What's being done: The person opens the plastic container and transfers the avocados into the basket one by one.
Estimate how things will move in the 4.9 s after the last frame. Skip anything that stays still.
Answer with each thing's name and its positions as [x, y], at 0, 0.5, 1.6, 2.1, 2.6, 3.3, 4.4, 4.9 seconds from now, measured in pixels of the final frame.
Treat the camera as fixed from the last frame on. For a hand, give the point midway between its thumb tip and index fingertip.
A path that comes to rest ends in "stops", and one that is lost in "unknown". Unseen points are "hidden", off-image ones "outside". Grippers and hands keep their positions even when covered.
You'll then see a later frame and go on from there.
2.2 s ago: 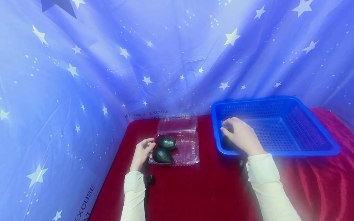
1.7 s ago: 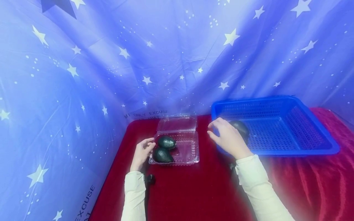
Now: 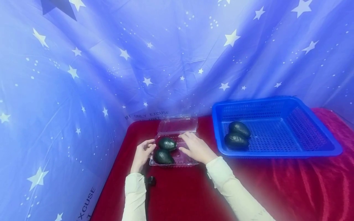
dark green avocado: [167, 144] [167, 144] [167, 144] [167, 144] [167, 143] [170, 145] [180, 146] [187, 140]
right hand: [184, 143] [177, 144] [173, 148] [170, 148] [171, 148] [174, 148] [182, 148] [190, 141]

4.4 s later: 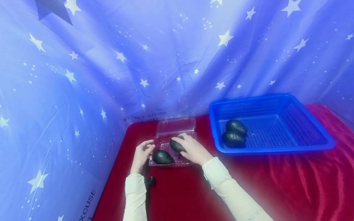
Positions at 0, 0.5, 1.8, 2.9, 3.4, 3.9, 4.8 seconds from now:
dark green avocado: [179, 145] [185, 139] [209, 126] [223, 125] [223, 126] [224, 126] [227, 132]
right hand: [180, 147] [188, 140] [212, 124] [227, 122] [228, 123] [227, 123] [226, 127]

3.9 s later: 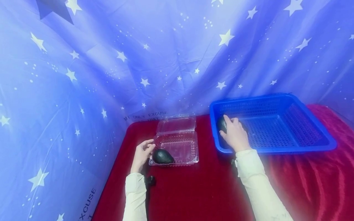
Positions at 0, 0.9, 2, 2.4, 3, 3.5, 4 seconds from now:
dark green avocado: [224, 126] [227, 133] stops
right hand: [228, 123] [226, 127] [201, 132] [191, 138] [178, 147] [172, 149] [167, 151]

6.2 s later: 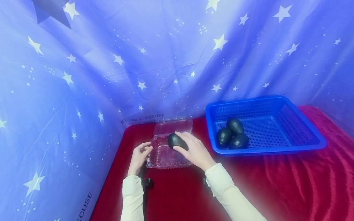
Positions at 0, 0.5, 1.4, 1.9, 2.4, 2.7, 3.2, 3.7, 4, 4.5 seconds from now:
dark green avocado: [178, 142] [188, 137] [202, 127] [208, 124] [216, 122] [219, 123] [221, 124] stops
right hand: [178, 140] [190, 135] [206, 123] [212, 120] [221, 117] [225, 118] [226, 120] [224, 120] [224, 121] [224, 123]

